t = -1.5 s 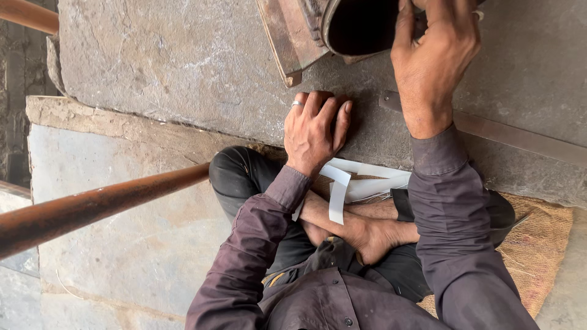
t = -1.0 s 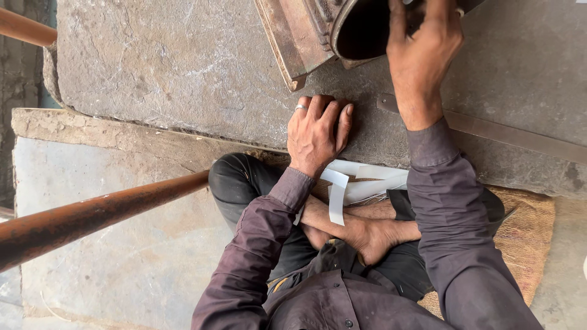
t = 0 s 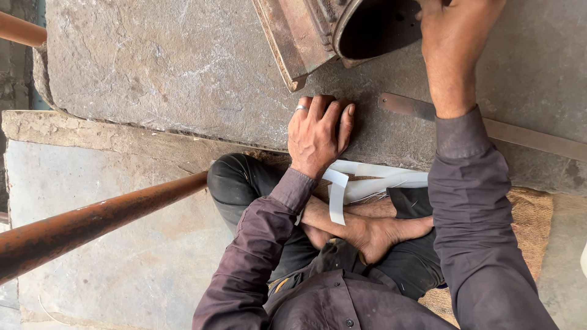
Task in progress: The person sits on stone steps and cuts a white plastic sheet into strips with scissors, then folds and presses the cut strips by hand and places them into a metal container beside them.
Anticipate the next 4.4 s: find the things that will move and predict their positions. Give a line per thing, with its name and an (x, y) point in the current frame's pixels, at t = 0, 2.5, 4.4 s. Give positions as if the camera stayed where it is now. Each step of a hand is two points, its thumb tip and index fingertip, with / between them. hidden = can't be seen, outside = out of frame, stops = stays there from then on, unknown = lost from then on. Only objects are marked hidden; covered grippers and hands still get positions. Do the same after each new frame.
white plastic strip: (369, 170) (369, 170) (380, 189)
left hand: (351, 109)/(343, 104) (353, 109)/(343, 105) (352, 133)/(353, 125)

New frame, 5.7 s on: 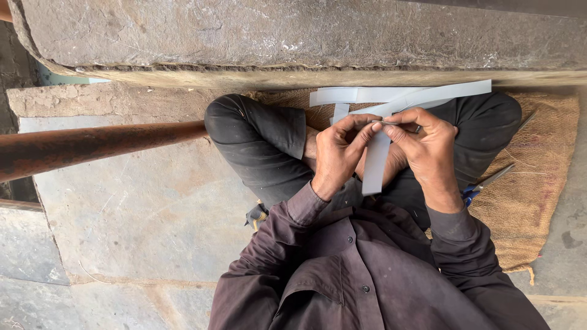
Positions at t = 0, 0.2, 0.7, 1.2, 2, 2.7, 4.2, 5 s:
white plastic strip: (375, 160) (381, 167) (372, 160) (368, 168) (380, 167) (373, 168) (379, 159) (381, 141)
left hand: (377, 127)/(376, 116) (379, 131)/(378, 120) (374, 128)/(373, 115) (376, 127)/(377, 113) (381, 131)/(381, 120) (378, 129)/(378, 118) (372, 133)/(380, 128) (380, 133)/(380, 123)
right hand: (386, 126)/(387, 118) (389, 127)/(391, 124) (386, 127)/(387, 116) (385, 127)/(392, 119) (388, 127)/(392, 123) (389, 131)/(394, 119) (395, 127)/(392, 120) (404, 122)/(412, 101)

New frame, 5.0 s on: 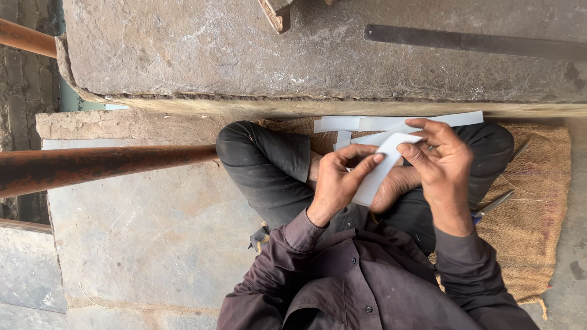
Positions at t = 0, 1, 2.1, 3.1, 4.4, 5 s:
white plastic strip: (381, 165) (380, 192) (380, 192) (377, 190) (375, 181) (292, 46)
left hand: (380, 157)/(380, 148) (377, 153)/(374, 139) (375, 154)/(375, 146) (377, 155)/(376, 143) (374, 154)/(375, 145) (331, 69)/(337, 49)
right hand: (401, 147)/(408, 128) (388, 152)/(389, 141) (384, 155)/(386, 148) (385, 155)/(388, 145) (390, 148)/(392, 145) (406, 137)/(407, 122)

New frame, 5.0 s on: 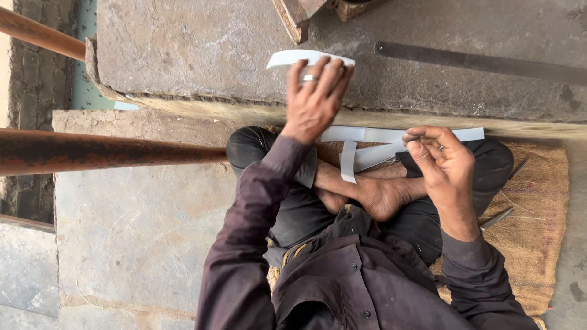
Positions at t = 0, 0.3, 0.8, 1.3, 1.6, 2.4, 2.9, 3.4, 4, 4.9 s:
white plastic strip: (307, 58) (321, 72) (323, 75) (326, 77) (327, 79) (326, 76) (328, 75) (327, 72) (327, 71) (377, 138)
long steel ruler: (482, 62) (482, 62) (482, 67) (469, 76) (463, 70) (468, 73) (471, 79) (479, 65) (487, 60) (498, 58)
left hand: (342, 80)/(349, 62) (364, 108)/(354, 82) (376, 110)/(362, 77) (381, 116)/(364, 78) (382, 118)/(365, 81) (375, 116)/(357, 75) (377, 117)/(359, 74) (377, 116)/(358, 70) (375, 115)/(354, 68) (367, 148)/(368, 135)
right hand: (411, 146)/(413, 133) (417, 124)/(419, 113) (385, 66)/(394, 50) (367, 70)/(373, 62) (367, 67)/(375, 65) (366, 71)/(375, 66) (366, 85)/(372, 80) (369, 65)/(379, 62) (368, 81)/(376, 67) (394, 140)/(406, 124)

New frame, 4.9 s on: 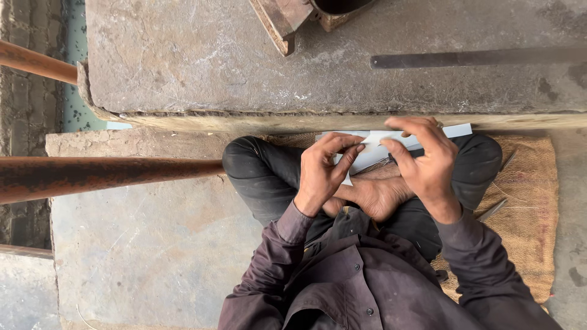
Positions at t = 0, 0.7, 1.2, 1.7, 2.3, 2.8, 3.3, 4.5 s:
white plastic strip: (369, 140) (306, 80) (302, 88) (312, 87) (312, 83) (312, 86) (313, 86) (379, 166)
long steel ruler: (481, 58) (481, 58) (465, 61) (444, 60) (456, 60) (449, 67) (448, 75) (479, 56)
left hand: (360, 150)/(360, 138) (340, 91)/(334, 84) (341, 83)/(337, 71) (370, 116)/(346, 80) (370, 113)/(347, 77) (364, 117)/(341, 79) (363, 116)/(341, 80) (366, 142)/(363, 128)
right hand: (384, 142)/(394, 125) (390, 95)/(392, 85) (375, 77)/(385, 60) (349, 71)/(354, 64) (353, 61)/(357, 52) (352, 77)/(356, 71) (351, 88)/(355, 83) (390, 146)/(393, 139)

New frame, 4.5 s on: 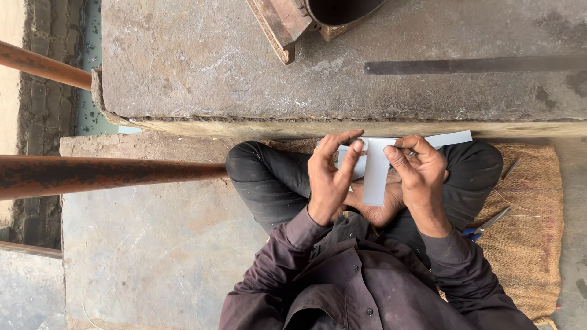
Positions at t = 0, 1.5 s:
white plastic strip: (376, 171) (362, 150)
left hand: (363, 147)/(360, 133) (366, 167)/(361, 134)
right hand: (388, 151)/(391, 145) (370, 169)/(370, 150)

